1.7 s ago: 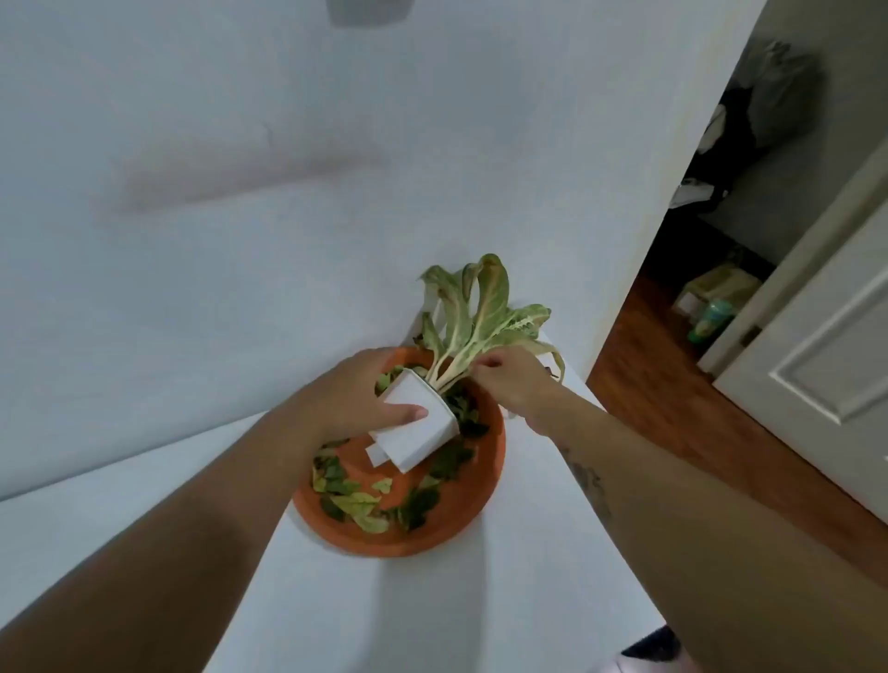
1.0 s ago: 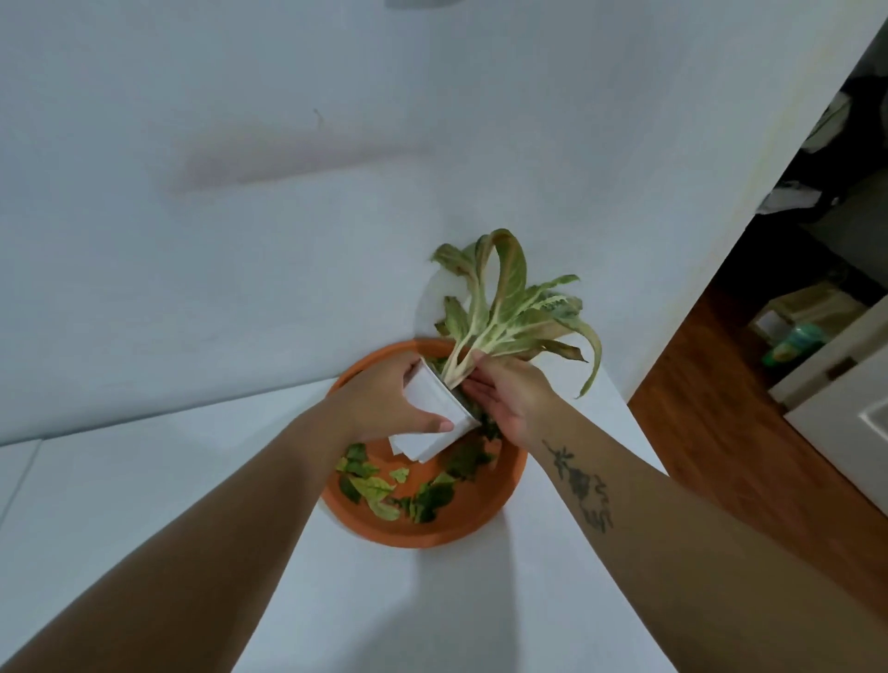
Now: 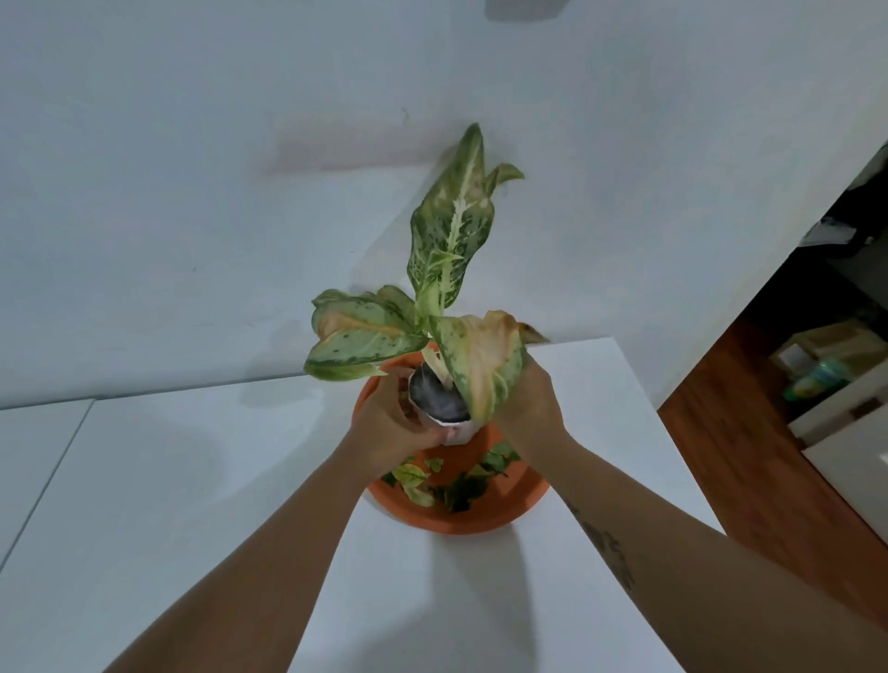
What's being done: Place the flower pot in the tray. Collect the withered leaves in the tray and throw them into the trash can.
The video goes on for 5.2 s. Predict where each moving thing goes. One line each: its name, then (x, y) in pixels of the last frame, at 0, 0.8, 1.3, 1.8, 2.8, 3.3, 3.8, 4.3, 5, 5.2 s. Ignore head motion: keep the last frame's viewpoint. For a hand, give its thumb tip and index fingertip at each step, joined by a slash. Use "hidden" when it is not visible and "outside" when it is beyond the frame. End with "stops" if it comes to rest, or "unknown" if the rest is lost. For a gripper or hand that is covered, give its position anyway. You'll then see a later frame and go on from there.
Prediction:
bunch of yellow-green withered leaves: (413, 480) (413, 480) (447, 483) (458, 488) (449, 462) (469, 465) (605, 461) (825, 480) (698, 596) (669, 604)
bunch of green withered leaves: (488, 463) (488, 463) (482, 475) (490, 479) (485, 456) (512, 459) (644, 459) (847, 485) (740, 605) (699, 618)
left hand: (462, 433)/(427, 376) (449, 441)/(415, 383) (464, 500)/(443, 450) (479, 513)/(463, 465) (434, 467)/(422, 475) (463, 470)/(455, 482) (606, 469)/(603, 470) (829, 493)/(834, 487) (717, 606)/(705, 598) (683, 613)/(689, 622)
right hand: (483, 381)/(484, 367) (508, 397)/(495, 401) (475, 485)/(475, 472) (485, 504)/(462, 464) (484, 453)/(471, 449) (513, 453)/(513, 452) (648, 460)/(643, 457) (863, 486)/(849, 480) (753, 605)/(748, 604) (710, 616)/(705, 613)

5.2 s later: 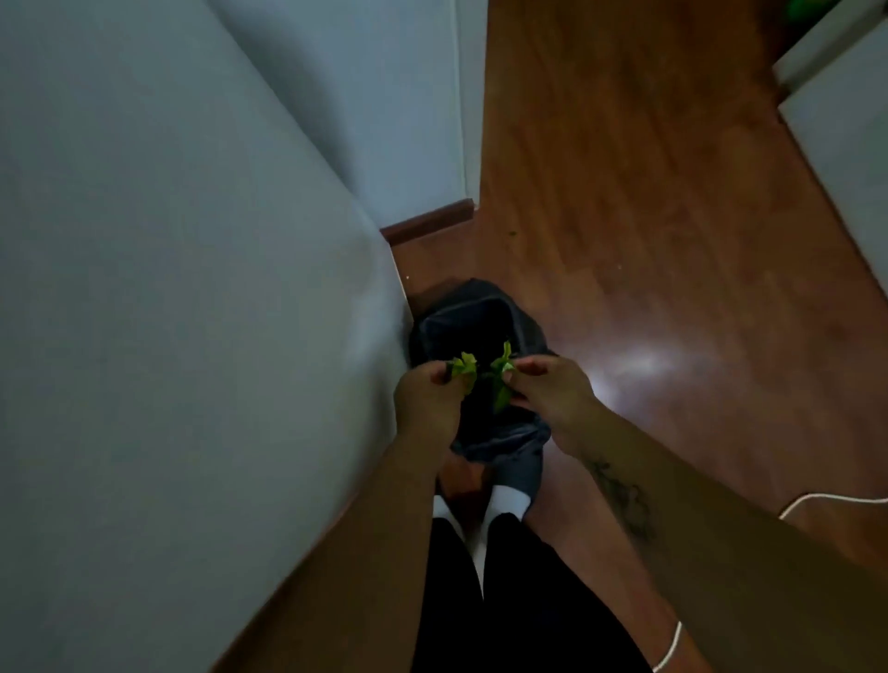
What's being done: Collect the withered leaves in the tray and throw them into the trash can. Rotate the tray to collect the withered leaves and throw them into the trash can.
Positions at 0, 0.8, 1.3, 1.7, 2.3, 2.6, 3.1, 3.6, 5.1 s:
bunch of green withered leaves: (502, 375) (485, 370) (485, 370) hidden hidden hidden hidden hidden hidden
left hand: (470, 378)/(472, 390) (482, 304)/(494, 307) unknown
right hand: (507, 376)/(507, 370) (570, 279)/(567, 295) unknown

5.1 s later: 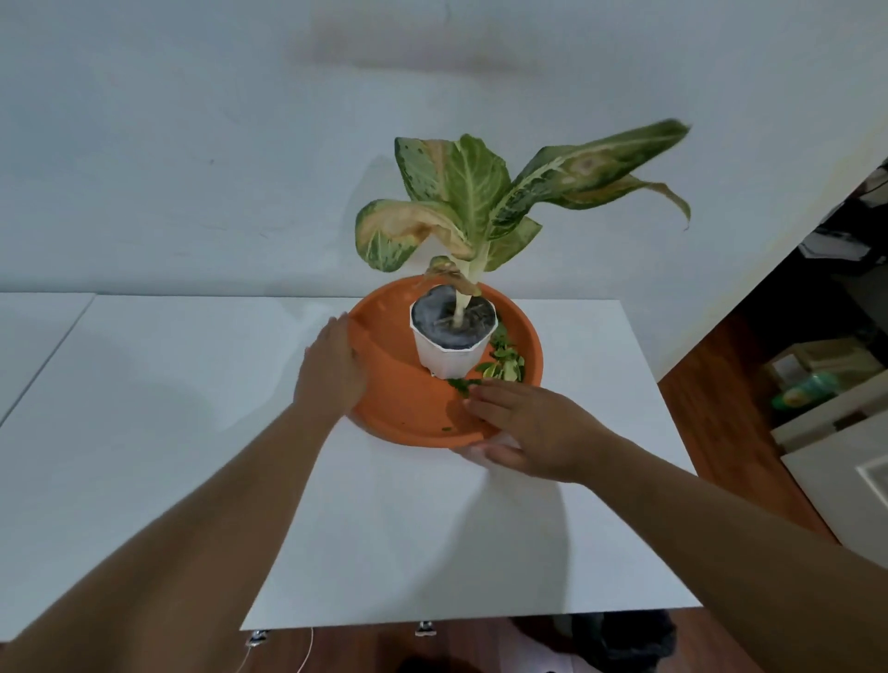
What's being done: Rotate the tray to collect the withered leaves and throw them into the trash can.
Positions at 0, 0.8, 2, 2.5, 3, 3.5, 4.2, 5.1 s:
bunch of light green leaf scraps: (502, 365) (478, 406) (479, 409) (479, 409) (479, 409) (457, 414) (452, 407) (440, 376)
bunch of dark green leaf scraps: (499, 340) (499, 340) (495, 346) (497, 380) (497, 382) (483, 404) (473, 399) (484, 369)
left hand: (351, 347)/(346, 319) (358, 368)/(347, 328) (381, 408)/(345, 370) (426, 413)/(364, 379) (424, 411)/(367, 380) (443, 425)/(405, 388) (451, 418)/(449, 392) (446, 382)/(440, 387)
right hand: (474, 448)/(470, 402) (473, 407)/(472, 378) (496, 351)/(483, 309) (502, 390)/(491, 370) (492, 335)/(473, 328) (486, 398)/(478, 368) (488, 400)/(474, 397) (487, 373)/(485, 366)

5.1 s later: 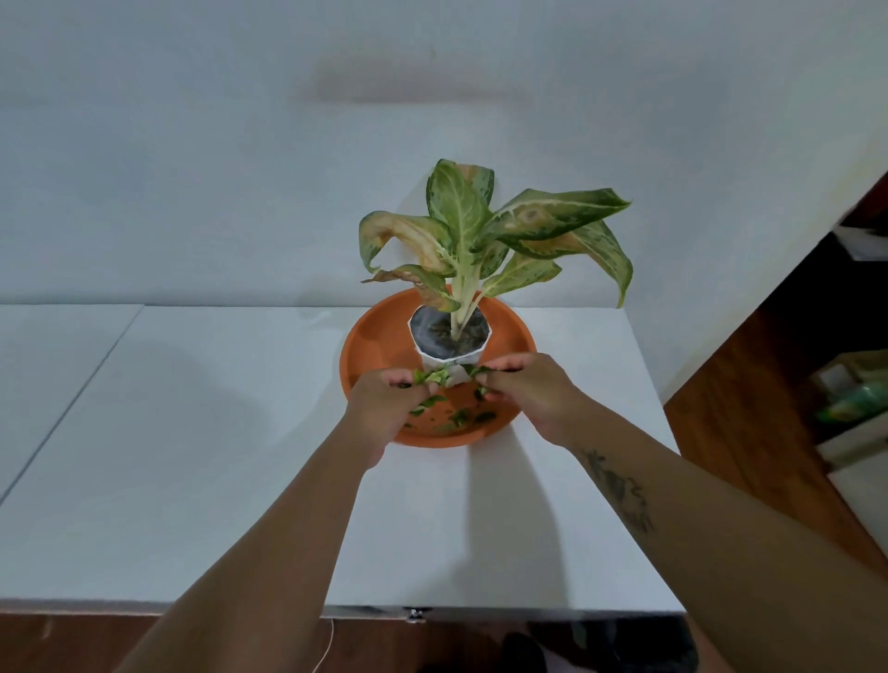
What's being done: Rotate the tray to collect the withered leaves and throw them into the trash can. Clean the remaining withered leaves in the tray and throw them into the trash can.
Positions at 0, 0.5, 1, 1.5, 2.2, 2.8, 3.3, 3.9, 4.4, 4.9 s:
bunch of light green leaf scraps: (431, 379) (421, 385) (466, 388) (685, 431) (696, 517) (622, 590) (623, 597) (623, 597) (623, 597) hidden
bunch of dark green leaf scraps: (476, 373) (485, 373) (538, 366) (786, 421) (767, 534) (661, 607) (645, 606) (645, 606) (645, 606) hidden
left hand: (440, 385)/(434, 390) (431, 388)/(434, 380) (483, 392)/(487, 381) (751, 442)/(744, 432) (754, 528)/(750, 520) (659, 593)/(644, 590) (647, 584)/(647, 584) (747, 541)/(744, 545) (755, 389)/(753, 389) (451, 405)/(446, 400)
right hand: (478, 377)/(477, 370) (483, 381)/(476, 375) (544, 382)/(536, 379) (819, 444)/(798, 433) (788, 544)/(785, 536) (682, 612)/(679, 606) (680, 605)/(676, 598) (817, 556)/(817, 559) (796, 388)/(783, 390) (550, 386)/(535, 382)

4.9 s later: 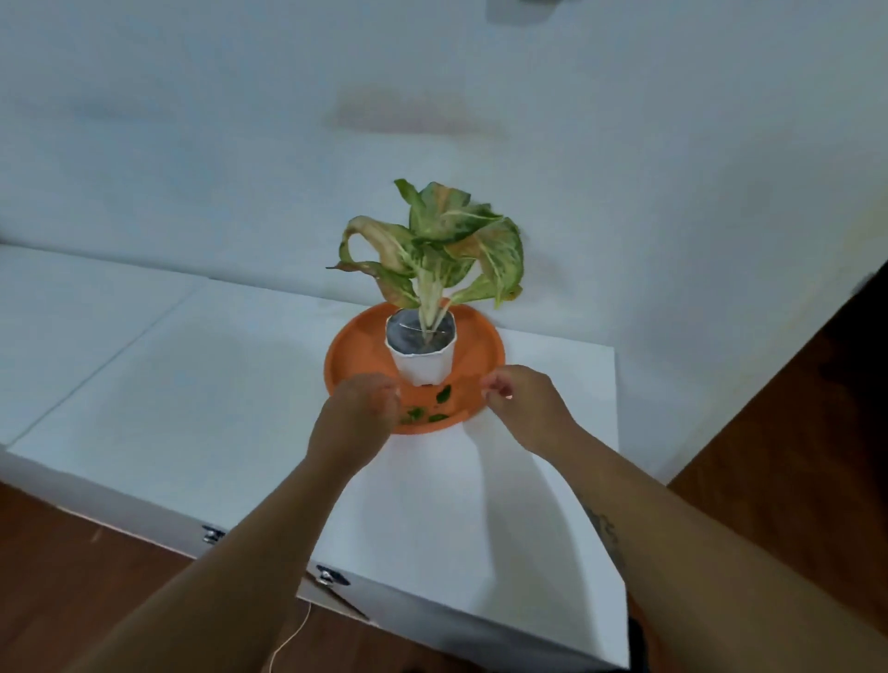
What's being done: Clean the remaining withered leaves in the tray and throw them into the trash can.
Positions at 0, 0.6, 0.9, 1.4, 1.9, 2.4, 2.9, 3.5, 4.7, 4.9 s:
small green leaf pieces: (436, 407) (414, 414) (424, 413) (440, 411) (457, 408) hidden hidden hidden (459, 391) (458, 389)
left hand: (394, 392)/(396, 389) (397, 414)/(400, 410) (331, 372)/(338, 348) (332, 370)/(335, 347) (330, 371)/(336, 349) (330, 372)/(336, 352) (330, 372)/(336, 351) (331, 373)/(336, 353) (429, 446)/(432, 435) (428, 446)/(428, 430)
right hand: (490, 395)/(480, 390) (414, 412)/(405, 407) (351, 420)/(373, 384) (382, 422)/(390, 422) (376, 435)/(384, 414) (381, 444)/(396, 405) (388, 435)/(389, 417) (420, 429)/(416, 428) (453, 378)/(451, 373) (454, 375)/(454, 371)

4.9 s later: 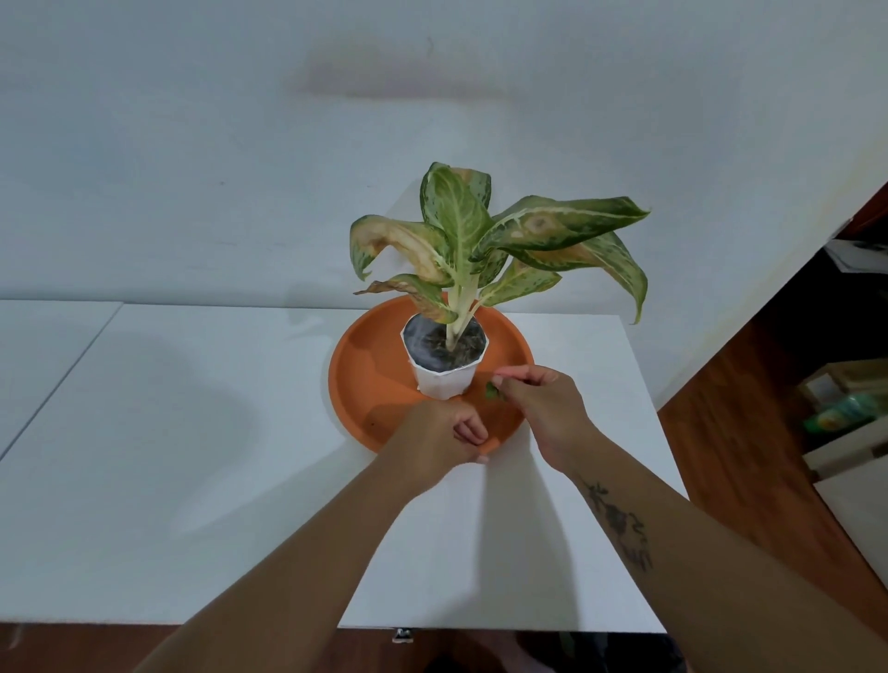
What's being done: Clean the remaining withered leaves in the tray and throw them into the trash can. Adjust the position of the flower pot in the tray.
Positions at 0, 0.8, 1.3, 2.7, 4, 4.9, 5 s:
small green leaf pieces: (493, 390) (495, 377) (588, 393) (688, 603) hidden hidden hidden
left hand: (487, 463)/(482, 445) (467, 397)/(453, 388) (558, 409)/(544, 395) (659, 588)/(656, 582) (717, 412)/(715, 434) (456, 388)/(450, 315) (448, 380)/(449, 312)
right hand: (497, 379)/(495, 374) (503, 370)/(503, 366) (601, 388)/(592, 385) (693, 596)/(687, 591) (757, 422)/(742, 419) (524, 371)/(529, 349) (522, 369)/(530, 347)

